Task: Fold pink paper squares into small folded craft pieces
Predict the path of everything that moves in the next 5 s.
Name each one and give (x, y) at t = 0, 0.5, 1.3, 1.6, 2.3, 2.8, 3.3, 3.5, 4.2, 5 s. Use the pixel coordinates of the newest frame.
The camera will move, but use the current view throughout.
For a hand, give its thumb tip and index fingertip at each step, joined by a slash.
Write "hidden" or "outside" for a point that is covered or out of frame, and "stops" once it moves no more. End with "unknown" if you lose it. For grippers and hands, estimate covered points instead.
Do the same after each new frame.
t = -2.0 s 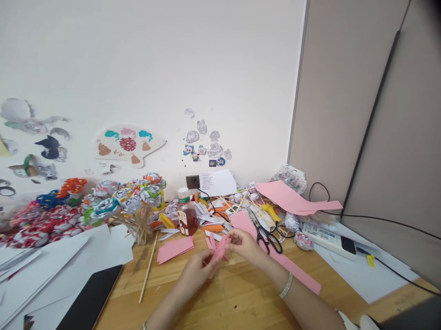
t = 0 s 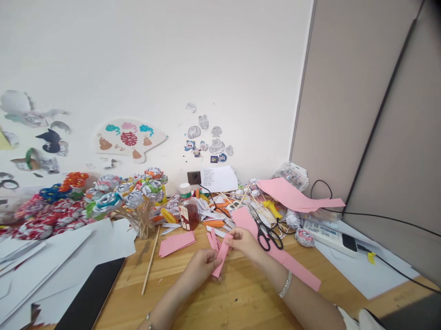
small pink paper sheet: (222, 254) (223, 253) (223, 249) (223, 249) (223, 251) (220, 259) (218, 261) (219, 257) (233, 228) (211, 239)
left hand: (225, 257)/(221, 270) (227, 260)/(224, 266) (229, 268)/(227, 264) (227, 261)/(222, 263) (228, 265)/(224, 267) (228, 261)/(227, 270) (228, 262)/(226, 264) (227, 264)/(220, 268) (219, 249)/(217, 265) (219, 244)/(219, 254)
right hand: (225, 241)/(228, 240) (221, 250)/(223, 245) (223, 246)/(226, 243) (222, 246)/(225, 243) (223, 244)/(224, 250) (224, 238)/(225, 256) (225, 239)/(228, 257) (227, 236)/(231, 255) (243, 219)/(241, 234) (220, 253)/(214, 242)

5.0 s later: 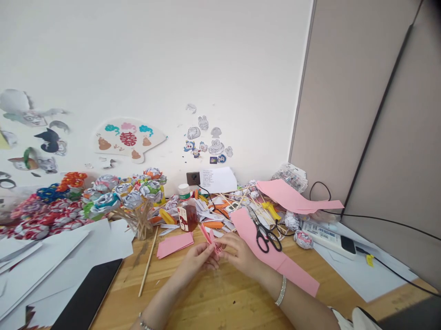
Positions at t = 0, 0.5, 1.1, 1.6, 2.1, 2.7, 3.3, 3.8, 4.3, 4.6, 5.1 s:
small pink paper sheet: (209, 240) (212, 243) (213, 244) (216, 244) (216, 242) (219, 244) (218, 243) (217, 247) (213, 244) (214, 244) (211, 240)
left hand: (217, 245)/(218, 256) (217, 249)/(216, 258) (213, 250)/(218, 261) (215, 252)/(220, 261) (216, 254)/(222, 260) (221, 277)/(223, 264) (225, 270)/(228, 257) (223, 264)/(224, 260) (222, 256)/(219, 260) (223, 255)/(219, 261) (220, 248)/(215, 254)
right hand: (218, 254)/(213, 244) (218, 261)/(211, 254) (217, 263)/(218, 261) (219, 257)/(222, 251) (218, 255)/(218, 238) (219, 256)/(221, 254) (218, 260)/(219, 253) (216, 265)/(216, 257) (217, 259)/(218, 258) (216, 260)/(218, 258) (214, 259)/(217, 262)

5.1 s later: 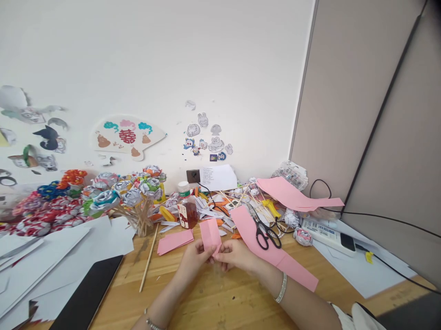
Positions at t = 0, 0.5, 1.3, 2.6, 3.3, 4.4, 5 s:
small pink paper sheet: (211, 237) (211, 237) (214, 235) (211, 239) (210, 240) (208, 239) (209, 255)
left hand: (220, 245)/(215, 251) (219, 245)/(214, 249) (220, 249)/(218, 253) (221, 250)/(217, 258) (221, 252)/(218, 259) (216, 254)/(216, 262) (209, 248)/(203, 254)
right hand: (214, 255)/(216, 259) (213, 255)/(215, 261) (217, 253)/(219, 257) (215, 257)/(218, 263) (216, 249)/(219, 261) (215, 256)/(220, 260) (221, 247)/(225, 251)

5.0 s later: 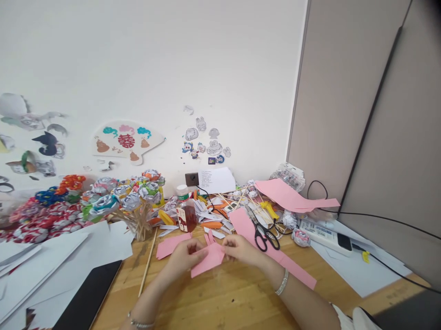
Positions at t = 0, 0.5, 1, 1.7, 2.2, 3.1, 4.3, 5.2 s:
small pink paper sheet: (208, 258) (208, 242) (212, 243) (215, 242) stops
left hand: (208, 252)/(202, 258) (210, 245)/(206, 248) (213, 245)/(208, 250) (218, 258)/(216, 249) (212, 263)/(215, 260) (219, 253)/(215, 242) (220, 251)/(218, 252) (218, 251)/(212, 243)
right hand: (220, 250)/(224, 254) (220, 253)/(213, 248) (216, 259)/(214, 261) (218, 253)/(217, 248) (218, 256)/(217, 249) (216, 254)/(217, 247) (218, 251)/(220, 249) (218, 251)/(218, 243)

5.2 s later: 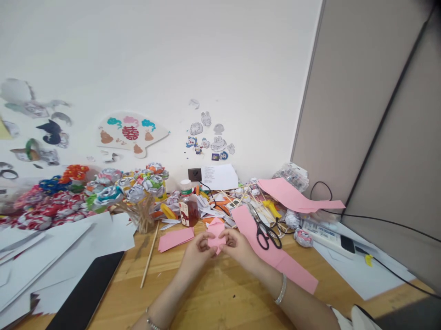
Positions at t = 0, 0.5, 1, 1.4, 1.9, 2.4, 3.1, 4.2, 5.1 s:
small pink paper sheet: (216, 237) (215, 236) (215, 236) (214, 235) (217, 232) (217, 244) (214, 239) (216, 240) (217, 248)
left hand: (220, 247)/(214, 238) (219, 244)/(213, 236) (219, 245)/(216, 235) (219, 243)/(213, 234) (213, 238)/(209, 225) (209, 235)/(208, 242) (209, 233)/(209, 240) (209, 237)/(210, 234) (216, 241)/(214, 244)
right hand: (219, 246)/(219, 238) (215, 250)/(218, 235) (217, 246)/(216, 237) (217, 250)/(218, 228) (218, 247)/(221, 222) (225, 256)/(215, 248) (226, 237)/(220, 237) (226, 234)/(220, 233) (221, 242)/(219, 243)

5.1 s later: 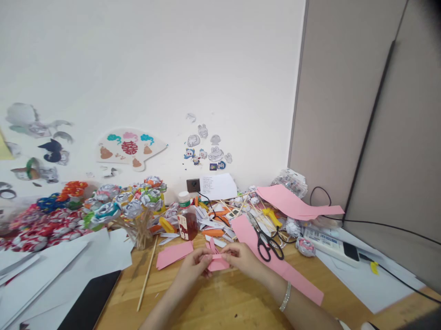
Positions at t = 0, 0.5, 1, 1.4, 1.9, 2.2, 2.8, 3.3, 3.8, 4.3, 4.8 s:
small pink paper sheet: (218, 262) (218, 263) (222, 249) (220, 259) (223, 263) (224, 263) (224, 263) (224, 263) (224, 266) stops
left hand: (216, 254)/(215, 258) (215, 257)/(215, 261) (220, 250)/(219, 257) (217, 254)/(217, 257) (221, 257)/(222, 260) (220, 256)/(221, 261) (220, 257)/(219, 266) (218, 258)/(222, 257) (221, 261)/(220, 268) (223, 261)/(218, 272) (218, 257)/(211, 270)
right hand: (221, 255)/(220, 256) (222, 256)/(220, 258) (223, 245)/(222, 250) (223, 253)/(221, 257) (222, 257)/(221, 260) (222, 256)/(221, 258) (222, 256)/(222, 259) (223, 255)/(223, 259) (221, 258)/(222, 263) stops

